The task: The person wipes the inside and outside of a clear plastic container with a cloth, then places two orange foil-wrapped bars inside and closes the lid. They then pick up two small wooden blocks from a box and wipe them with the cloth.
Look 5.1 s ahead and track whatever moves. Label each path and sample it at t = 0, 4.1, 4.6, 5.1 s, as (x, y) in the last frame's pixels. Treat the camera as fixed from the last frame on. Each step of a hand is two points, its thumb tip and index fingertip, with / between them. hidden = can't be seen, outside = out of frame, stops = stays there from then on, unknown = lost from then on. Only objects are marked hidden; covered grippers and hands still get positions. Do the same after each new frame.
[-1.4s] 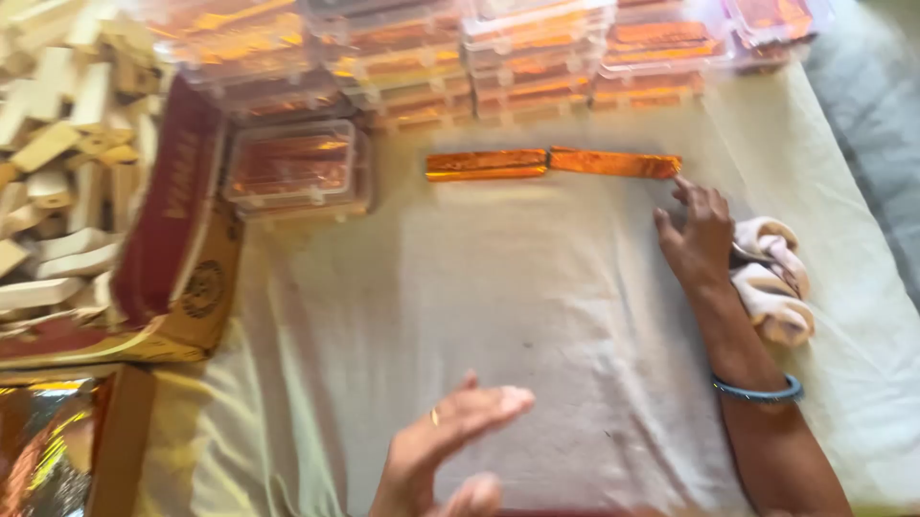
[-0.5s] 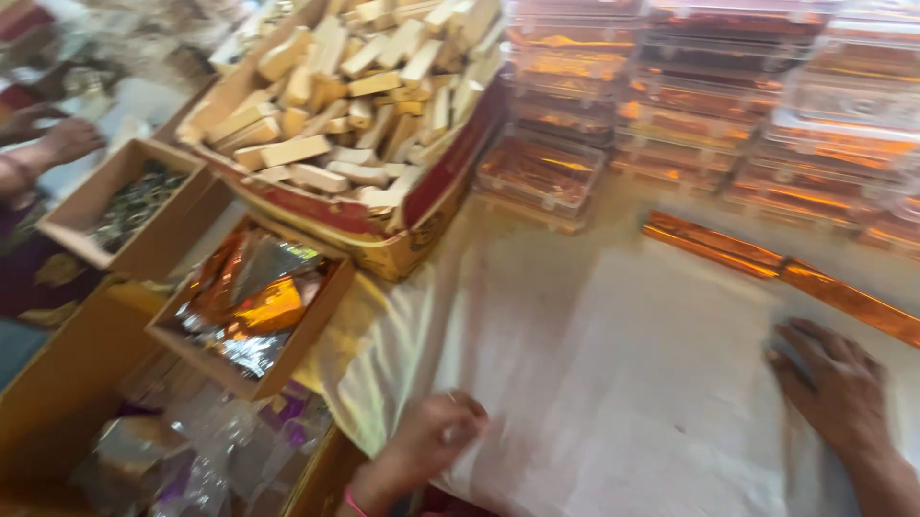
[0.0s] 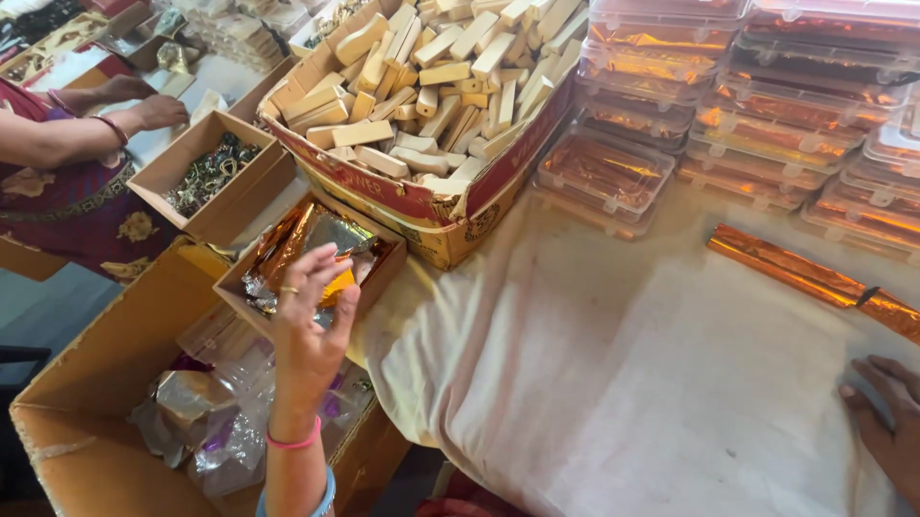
clear plastic container with hinged lid: hidden hidden (722, 392) (744, 394)
right hand: (850, 389)/(861, 373) (893, 431)/(904, 400) outside outside

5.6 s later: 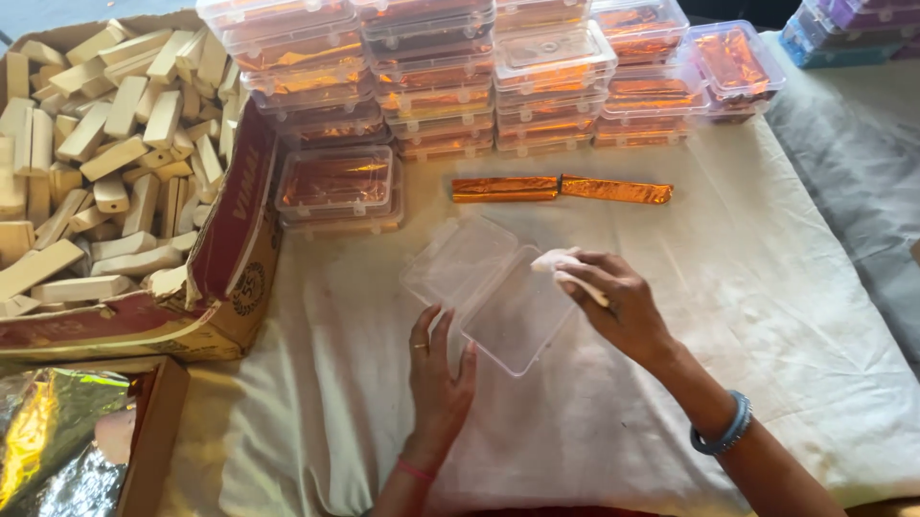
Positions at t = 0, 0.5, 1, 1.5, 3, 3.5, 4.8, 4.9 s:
clear plastic container with hinged lid: (489, 293) (486, 284) (502, 266) (527, 268) (496, 259) (517, 300) (528, 315) (527, 307)
pale pink cloth: (571, 271) (571, 280) (546, 296) (575, 275) (546, 309) (558, 290) (531, 299) (541, 288)
left hand: (471, 346)/(449, 311) (483, 328)/(444, 291) (474, 278)/(484, 269) (493, 279)/(495, 262) (456, 266)/(468, 255) (478, 277)/(448, 259) (502, 301)/(442, 251) (497, 298)/(441, 249)
right hand: (564, 285)/(559, 263) (523, 288)/(518, 265) (506, 330)/(487, 305) (534, 285)/(532, 251) (517, 329)/(511, 308) (557, 266)/(543, 237) (506, 281)/(484, 272) (535, 269)/(514, 257)

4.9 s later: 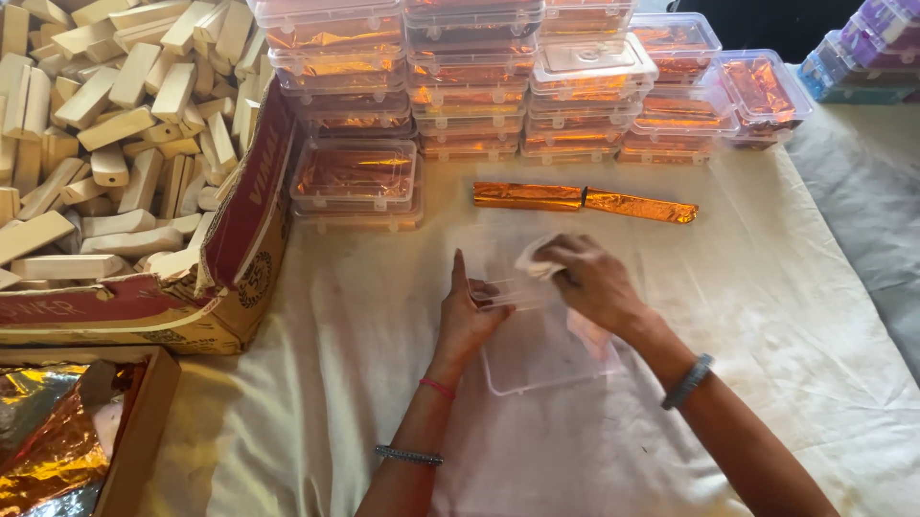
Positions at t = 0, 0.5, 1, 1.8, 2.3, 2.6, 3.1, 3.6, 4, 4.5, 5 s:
clear plastic container with hinged lid: (540, 316) (531, 298) (529, 285) (528, 311) (528, 313) (529, 313) (526, 313) (529, 315) (530, 318) (546, 323) (527, 271)
pale pink cloth: (568, 299) (544, 340) (621, 296) (572, 266) (569, 312) (508, 322) (570, 319) (542, 334) (597, 329) (614, 308) (610, 312)
left hand: (510, 305)/(454, 251) (494, 285)/(457, 249) (467, 273)/(474, 267) (480, 298)/(494, 271) (475, 286)/(476, 269) (469, 284)/(471, 274) (467, 286)/(473, 267) (468, 290)/(474, 262) (477, 289)/(473, 262) (486, 286)/(491, 259) (464, 273)/(471, 267)
right hand: (556, 278)/(536, 265) (528, 361)/(505, 349) (640, 282)/(630, 255) (572, 250)/(564, 232) (543, 297)/(536, 271) (481, 309)/(466, 290) (548, 296)/(541, 279) (512, 324)/(498, 307) (581, 285)/(584, 261) (608, 267)/(612, 257) (613, 266)/(613, 257)

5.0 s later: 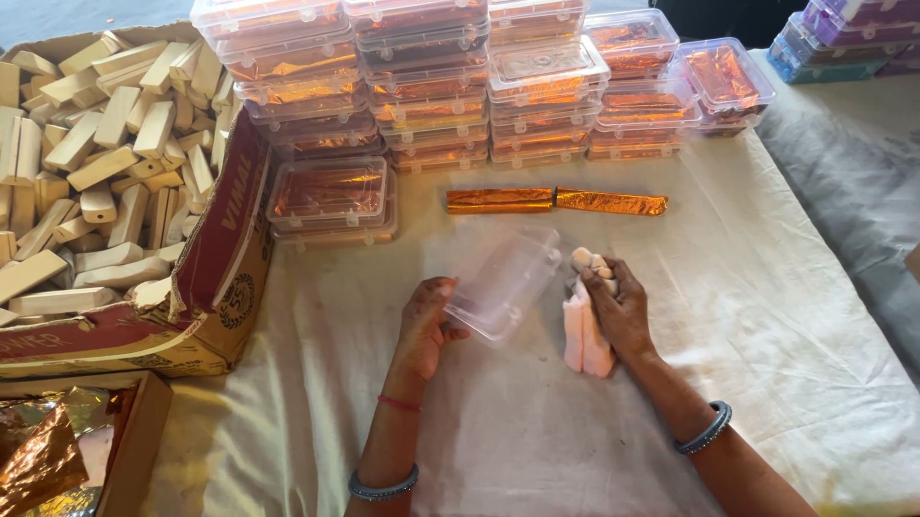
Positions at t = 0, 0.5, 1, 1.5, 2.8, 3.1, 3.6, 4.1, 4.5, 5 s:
clear plastic container with hinged lid: (503, 283) (497, 273) (497, 275) (502, 283) (491, 263) (479, 263) (484, 264) (488, 264) (507, 278) (511, 280)
pale pink cloth: (588, 319) (554, 318) (551, 303) (562, 302) (527, 362) (512, 349) (516, 340) (513, 339) (546, 312) (545, 321)
left hand: (440, 289)/(449, 282) (445, 293)/(443, 280) (446, 297)/(446, 285) (450, 300)/(455, 286) (462, 291)/(499, 291) (449, 287)/(488, 289) (453, 289)/(484, 289) (452, 290)/(485, 293) (465, 308)/(496, 308) (465, 298)/(492, 303)
right hand: (587, 273)/(588, 263) (538, 305)/(536, 272) (539, 299)/(527, 273) (563, 285)/(560, 258) (523, 327)/(523, 292) (510, 347)/(504, 318) (502, 348)/(483, 325) (505, 350)/(481, 334) (551, 308)/(534, 290) (557, 305)/(550, 291)

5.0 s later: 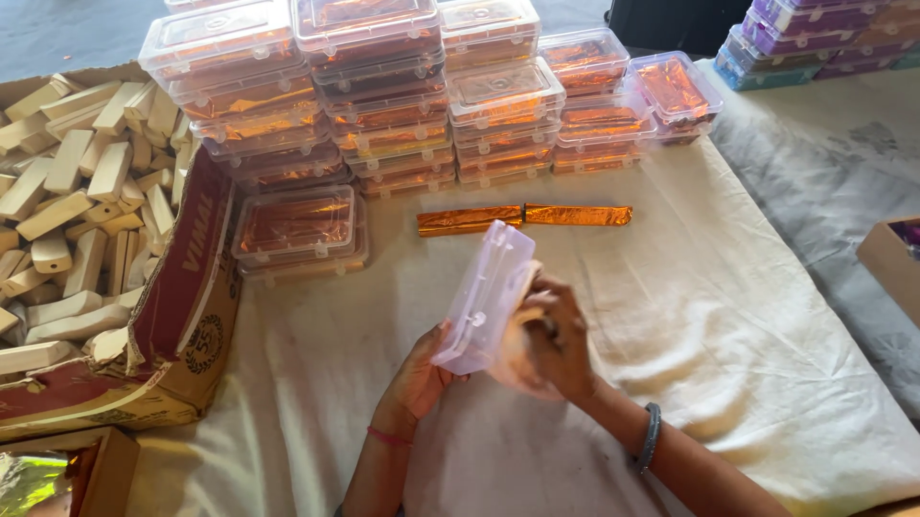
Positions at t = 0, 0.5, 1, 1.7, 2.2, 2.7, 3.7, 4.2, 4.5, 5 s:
clear plastic container with hinged lid: (484, 299) (486, 312) (505, 341) (499, 337) (531, 409) (471, 335) (444, 306) (465, 312) stops
pale pink cloth: (520, 337) (521, 360) (552, 368) (545, 344) (507, 342) (544, 345) (545, 361) (557, 284) (495, 294) (497, 275)
left hand: (440, 320)/(467, 323) (443, 323)/(465, 318) (456, 333)/(471, 325) (460, 340)/(452, 305) (487, 366)/(470, 315) (430, 327)/(409, 294) (410, 312)/(392, 294) (433, 316)/(401, 293) (410, 313)/(400, 294) (416, 309)/(408, 295)
right hand: (531, 321)/(523, 308) (539, 351)/(519, 340) (566, 279)/(542, 275) (562, 290)/(554, 282) (516, 346)/(503, 317) (553, 304)/(538, 290) (551, 389)/(525, 328) (568, 291)/(563, 259) (480, 307)/(469, 288) (492, 289)/(480, 273)

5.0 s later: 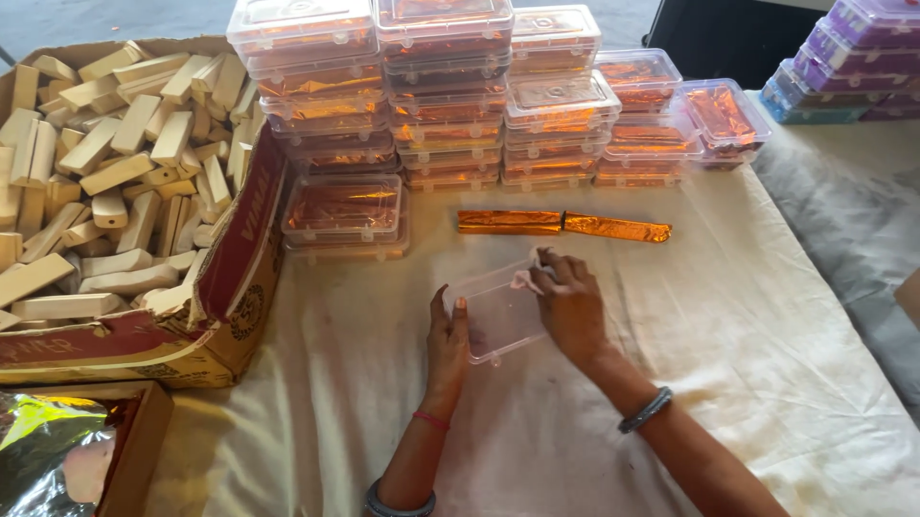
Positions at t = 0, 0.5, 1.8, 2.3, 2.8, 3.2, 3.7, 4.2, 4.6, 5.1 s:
clear plastic container with hinged lid: (506, 310) (512, 306) (515, 310) (512, 310) (515, 287) (531, 284) (537, 287) (539, 293) (544, 283) (546, 284)
pale pink cloth: (543, 276) (476, 317) (526, 332) (570, 318) (535, 334) (486, 301) (495, 289) (585, 265) (498, 280) (502, 270)
left hand: (460, 300)/(449, 286) (447, 299)/(449, 284) (469, 306)/(456, 285) (473, 307)/(450, 282) (502, 327)/(445, 270) (506, 337)/(480, 287) (510, 339)/(482, 283) (519, 332)/(497, 298) (511, 329)/(493, 306) (517, 334)/(497, 309)
right hand: (537, 289)/(527, 271) (474, 352)/(463, 330) (527, 363)/(506, 347) (571, 336)/(558, 309) (553, 332)/(537, 310) (493, 324)/(479, 303) (501, 314)/(493, 293) (570, 254)/(568, 246) (502, 316)/(495, 300) (506, 299)/(506, 282)

